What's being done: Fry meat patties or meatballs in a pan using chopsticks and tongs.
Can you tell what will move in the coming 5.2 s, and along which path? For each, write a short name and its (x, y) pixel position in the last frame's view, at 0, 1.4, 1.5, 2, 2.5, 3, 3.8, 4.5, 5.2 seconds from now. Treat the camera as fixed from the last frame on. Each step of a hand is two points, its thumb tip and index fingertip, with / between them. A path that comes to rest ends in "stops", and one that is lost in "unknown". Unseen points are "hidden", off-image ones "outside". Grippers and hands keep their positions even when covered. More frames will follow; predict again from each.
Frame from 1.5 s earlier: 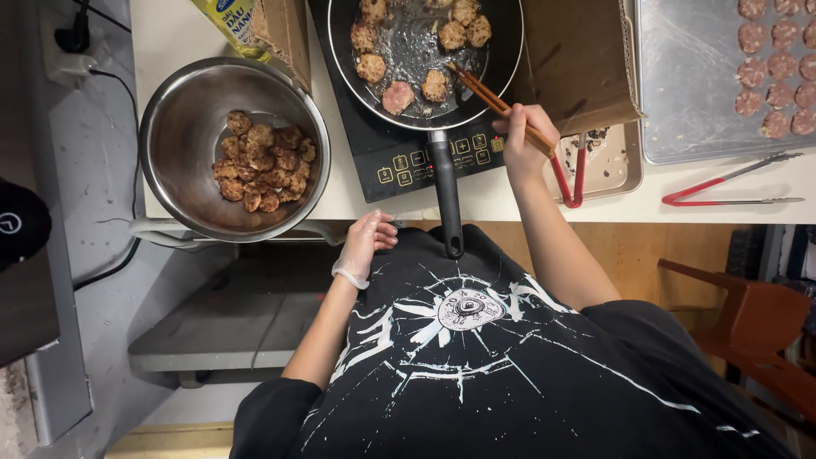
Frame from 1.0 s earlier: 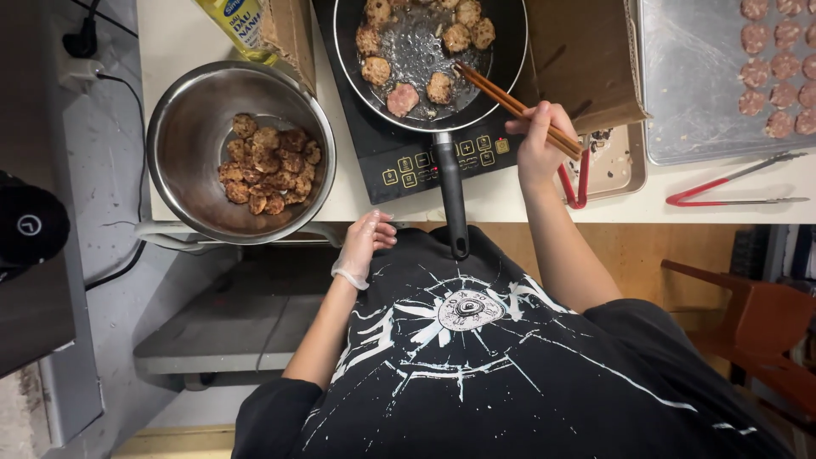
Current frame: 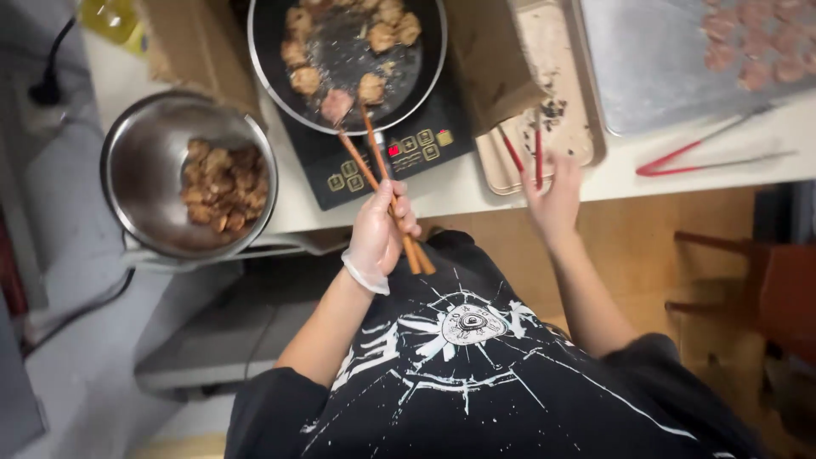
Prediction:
wooden chopsticks: (380, 189) (281, 182) (284, 178) (294, 180) (310, 190) (310, 190) (304, 181) (304, 190) (299, 194)
red-handled metal tongs: (524, 143) (410, 82) (416, 83) (459, 58) (596, 130) (630, 75) (555, 162) (390, 52) (396, 53)
browned meat patty: (380, 37) (380, 37) (380, 37) (380, 37) (380, 37) (380, 37) (380, 37) (373, 29) (398, 70)
left hand: (381, 179)/(397, 190) (280, 178)/(297, 190) (284, 175)/(301, 187) (293, 171)/(308, 183) (311, 177)/(324, 190) (309, 181)/(324, 194) (304, 180)/(320, 194) (302, 184)/(319, 199) (300, 190)/(315, 204)
right hand: (526, 173)/(547, 152) (435, 115)/(449, 95) (438, 114)/(451, 97) (485, 111)/(486, 64) (592, 161)/(605, 141) (614, 132)/(634, 105) (546, 192)/(584, 159) (408, 87)/(423, 69) (413, 82)/(431, 70)

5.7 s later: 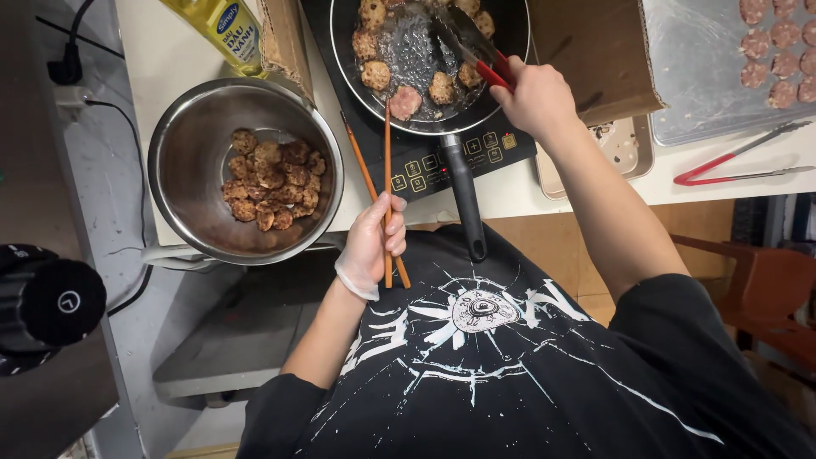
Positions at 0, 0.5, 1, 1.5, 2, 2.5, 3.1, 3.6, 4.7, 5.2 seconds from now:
wooden chopsticks: (381, 198) (380, 199) (378, 200) (382, 200) (382, 202) (377, 203) (430, 207) (599, 206) (573, 172) (574, 177)
red-handled metal tongs: (479, 59) (477, 56) (482, 71) (458, 55) (447, 50) (475, 64) (680, 150) (680, 182) (672, 172) (676, 173)
left hand: (382, 195)/(398, 209) (380, 197)/(396, 211) (377, 197)/(394, 210) (382, 198)/(399, 210) (382, 199)/(399, 211) (378, 200)/(395, 212) (430, 204)/(444, 220) (597, 223)/(594, 233) (577, 179)/(566, 185) (582, 182)/(586, 191)
right hand: (493, 90)/(512, 75) (492, 91)/(514, 76) (499, 105)/(513, 83) (472, 90)/(494, 74) (458, 84)/(472, 68) (490, 97)/(487, 75) (696, 173)/(674, 179) (706, 200)/(679, 212) (702, 185)/(676, 199) (684, 207)/(688, 181)

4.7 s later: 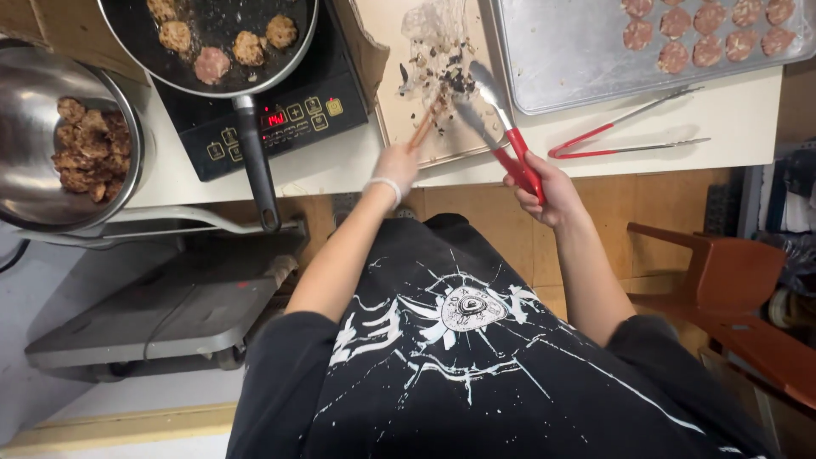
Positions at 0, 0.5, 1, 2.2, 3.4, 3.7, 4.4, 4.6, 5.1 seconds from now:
wooden chopsticks: (416, 140) (403, 144) (408, 152) (181, 176) (123, 142) (139, 138) (123, 134) (110, 129) (104, 126)
red-handled metal tongs: (505, 138) (503, 139) (499, 136) (243, 45) outside outside outside outside outside
left hand: (417, 148)/(414, 155) (411, 149)/(420, 160) (409, 159)/(402, 166) (200, 185)/(217, 199) (128, 154)/(146, 171) (146, 148)/(162, 164) (131, 145)/(146, 165) (120, 144)/(135, 162) (112, 139)/(131, 158)
right hand: (534, 152)/(513, 168) (509, 176)/(520, 147) (529, 168)/(531, 134) (275, 89)/(281, 49) (236, 30)/(244, 10) (239, 24)/outside (269, 32)/(285, 13) (268, 35)/(284, 18) (233, 20)/outside

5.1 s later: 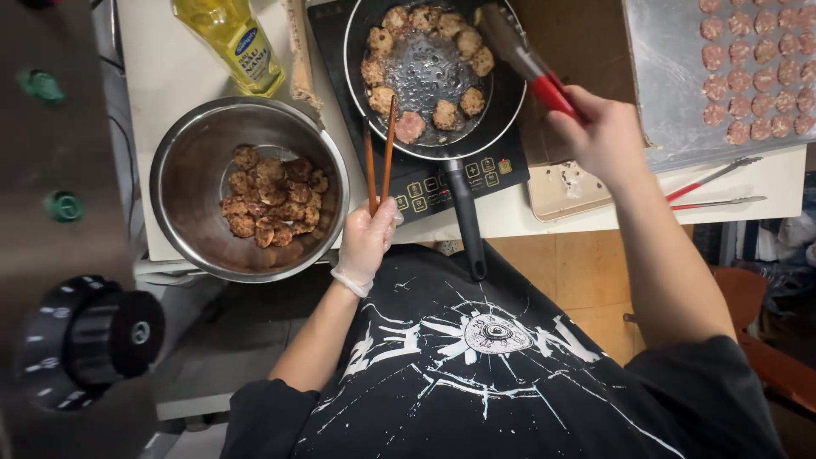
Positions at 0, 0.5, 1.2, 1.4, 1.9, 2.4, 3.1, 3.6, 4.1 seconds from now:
wooden chopsticks: (379, 189) (528, 199) (567, 186) (572, 196) (574, 237) (407, 206) (380, 198) (375, 204) (373, 204)
red-handled metal tongs: (535, 74) (674, 179) (650, 194) (651, 195) (789, 159) (527, 90) (508, 62) (506, 64) (531, 60)
browned meat patty: (482, 60) (482, 60) (482, 60) (482, 60) (482, 60) (482, 60) (475, 61) (464, 74) (464, 77)
left hand: (390, 201)/(395, 217) (526, 222)/(524, 237) (569, 198)/(555, 208) (571, 205)/(558, 213) (581, 264)/(576, 266) (412, 238)/(422, 240) (382, 231)/(396, 237) (379, 237)/(393, 242) (376, 236)/(388, 243)
right hand: (554, 116)/(558, 91) (681, 197)/(670, 204) (678, 213)/(660, 220) (680, 212)/(659, 224) (773, 215)/(759, 192) (551, 115)/(558, 84) (534, 80)/(544, 54) (535, 79)/(538, 61) (566, 81)/(567, 59)

